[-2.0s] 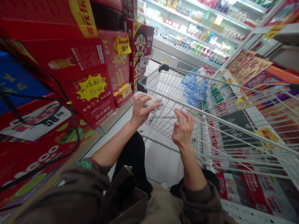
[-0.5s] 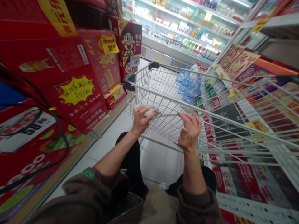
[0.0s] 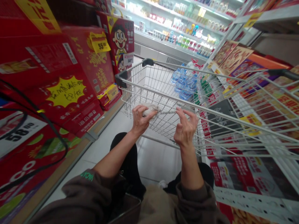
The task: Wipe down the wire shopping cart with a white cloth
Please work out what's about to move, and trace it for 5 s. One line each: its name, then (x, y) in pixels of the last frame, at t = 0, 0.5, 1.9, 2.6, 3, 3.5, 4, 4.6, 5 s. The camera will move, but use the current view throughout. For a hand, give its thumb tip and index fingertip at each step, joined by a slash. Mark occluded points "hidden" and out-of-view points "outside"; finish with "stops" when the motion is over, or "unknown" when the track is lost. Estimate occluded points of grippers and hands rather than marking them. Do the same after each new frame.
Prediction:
white cloth: (149, 111) (157, 108) (164, 108) (162, 121) (183, 116) (184, 116) (179, 121) (183, 119) (177, 121)
wire shopping cart: (186, 106) (186, 106) (191, 109) (193, 108) (193, 107) (194, 107) (197, 106) (197, 107) (199, 108)
left hand: (148, 114)/(157, 112) (154, 113)/(163, 112) (163, 115)/(170, 115) (161, 122)/(170, 120) (182, 121)/(190, 123) (184, 122)/(190, 123) (181, 123)/(187, 123) (184, 122)/(192, 123) (180, 125)/(188, 125)
right hand: (178, 126)/(175, 110) (182, 125)/(177, 110) (204, 130)/(198, 116) (204, 133)/(198, 119) (228, 137)/(227, 123) (227, 133)/(225, 120) stops

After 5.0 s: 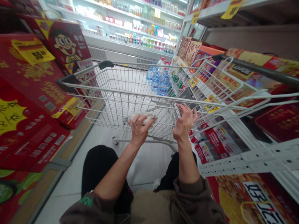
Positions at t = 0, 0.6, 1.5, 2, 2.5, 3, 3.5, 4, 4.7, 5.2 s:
white cloth: (144, 119) (149, 122) (163, 119) (164, 117) (167, 118) (170, 117) (164, 124) (171, 122) (179, 121) (183, 120)
wire shopping cart: (154, 100) (157, 102) (159, 101) (159, 100) (162, 99) (164, 99) (163, 100) (161, 98) (164, 100) (166, 100)
left hand: (148, 121)/(155, 119) (148, 130)/(159, 123) (158, 123)/(170, 118) (159, 123)/(171, 116) (161, 123)/(172, 117) (164, 123)/(176, 118) (158, 131)/(170, 123) (169, 124)/(180, 122) (173, 127)/(185, 121) (180, 124)/(190, 120)
right hand: (180, 119)/(178, 105) (178, 120)/(177, 106) (200, 120)/(198, 107) (200, 120)/(197, 107) (199, 120)/(195, 107) (200, 122)/(194, 107) (209, 126)/(208, 112) (214, 122)/(211, 110) (213, 123)/(209, 109) (214, 124)/(207, 110)

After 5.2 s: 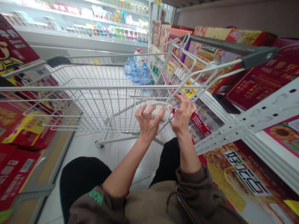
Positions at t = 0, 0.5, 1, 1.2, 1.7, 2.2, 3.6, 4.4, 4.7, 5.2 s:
white cloth: (156, 111) (152, 115) (160, 111) (167, 108) (166, 110) (170, 110) (157, 128) (156, 126) (159, 116) (157, 119)
wire shopping cart: (125, 94) (126, 93) (127, 90) (128, 88) (131, 86) (129, 87) stops
left hand: (154, 116)/(163, 110) (149, 121)/(159, 113) (158, 116)/(168, 111) (165, 111)/(175, 107) (167, 113)/(174, 109) (171, 112)/(179, 108) (159, 130)/(164, 129) (159, 129)/(163, 127) (163, 121)/(168, 119) (161, 122)/(165, 120)
right hand: (180, 110)/(174, 96) (192, 109)/(187, 90) (190, 102)/(187, 85) (190, 93)/(186, 78) (194, 92)/(188, 77) (194, 93)/(187, 79) (183, 117)/(184, 105) (185, 115)/(184, 105) (180, 118)/(179, 108) (169, 119)/(168, 109)

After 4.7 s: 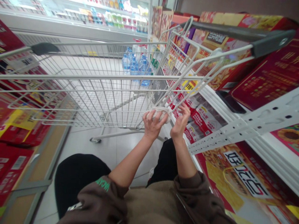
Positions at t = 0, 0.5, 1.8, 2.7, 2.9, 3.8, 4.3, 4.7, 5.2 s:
white cloth: (158, 115) (156, 118) (111, 118) (96, 113) (113, 116) (82, 118) (89, 118) (111, 108) (110, 109)
wire shopping cart: (124, 83) (124, 84) (122, 85) (118, 85) (119, 85) (117, 88) (117, 87) (116, 82) (117, 83)
left hand: (162, 120)/(168, 118) (160, 121)/(164, 119) (116, 119)/(121, 114) (101, 117)/(107, 109) (111, 117)/(115, 114) (89, 120)/(93, 113) (88, 120)/(95, 113) (113, 112)/(118, 109) (109, 113)/(115, 109)
right hand: (182, 118)/(180, 107) (170, 120)/(168, 108) (143, 119)/(141, 108) (123, 119)/(123, 106) (124, 119)/(124, 106) (130, 118)/(130, 111) (133, 116)/(134, 109) (134, 105)/(134, 103) (134, 106)/(135, 102)

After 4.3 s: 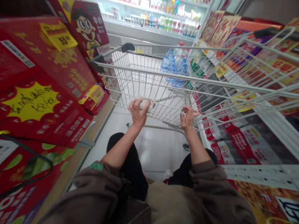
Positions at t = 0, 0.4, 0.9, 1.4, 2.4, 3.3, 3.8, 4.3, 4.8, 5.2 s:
white cloth: (144, 105) (161, 102) (159, 102) (155, 99) (135, 98) (120, 87) (121, 96) (122, 100) stops
wire shopping cart: (175, 85) (175, 80) (174, 81) (174, 80) (173, 83) (172, 85) (171, 84) stops
left hand: (143, 107)/(149, 103) (161, 105)/(166, 104) (157, 105)/(162, 103) (152, 103)/(158, 98) (134, 101)/(139, 97) (122, 92)/(126, 87) (122, 100)/(127, 95) (123, 103)/(129, 99) stops
right hand: (181, 114)/(182, 108) (183, 104)/(182, 102) (182, 105)/(182, 101) (164, 108)/(164, 100) (163, 109)/(163, 103) (155, 108)/(155, 101) (143, 94)/(144, 83) (141, 106)/(140, 98) (140, 109)/(143, 101) (143, 108)/(144, 101)

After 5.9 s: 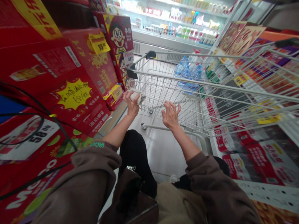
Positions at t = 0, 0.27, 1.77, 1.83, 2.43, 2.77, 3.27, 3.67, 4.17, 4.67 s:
white cloth: (135, 97) (134, 104) (153, 109) (153, 109) (160, 108) (164, 110) (169, 110) (175, 109) (180, 111) (185, 115)
wire shopping cart: (190, 91) (190, 92) (192, 91) (192, 91) (193, 91) (194, 91) (196, 91) (197, 91) (199, 90) (200, 91)
left hand: (137, 101)/(139, 97) (135, 104)/(137, 102) (152, 111)/(158, 107) (152, 112)/(158, 107) (158, 111)/(165, 107) (164, 112)/(169, 109) (168, 113)/(174, 110) (175, 112)/(180, 108) (180, 114)/(185, 111) (186, 117)/(191, 115)
right hand: (163, 111)/(163, 105) (163, 111)/(163, 105) (181, 115)/(179, 108) (182, 115)/(180, 108) (187, 115)/(185, 108) (188, 116)/(187, 108) (192, 117)/(191, 109) (194, 118)/(193, 110) (207, 118)/(205, 110) (210, 119)/(208, 111)

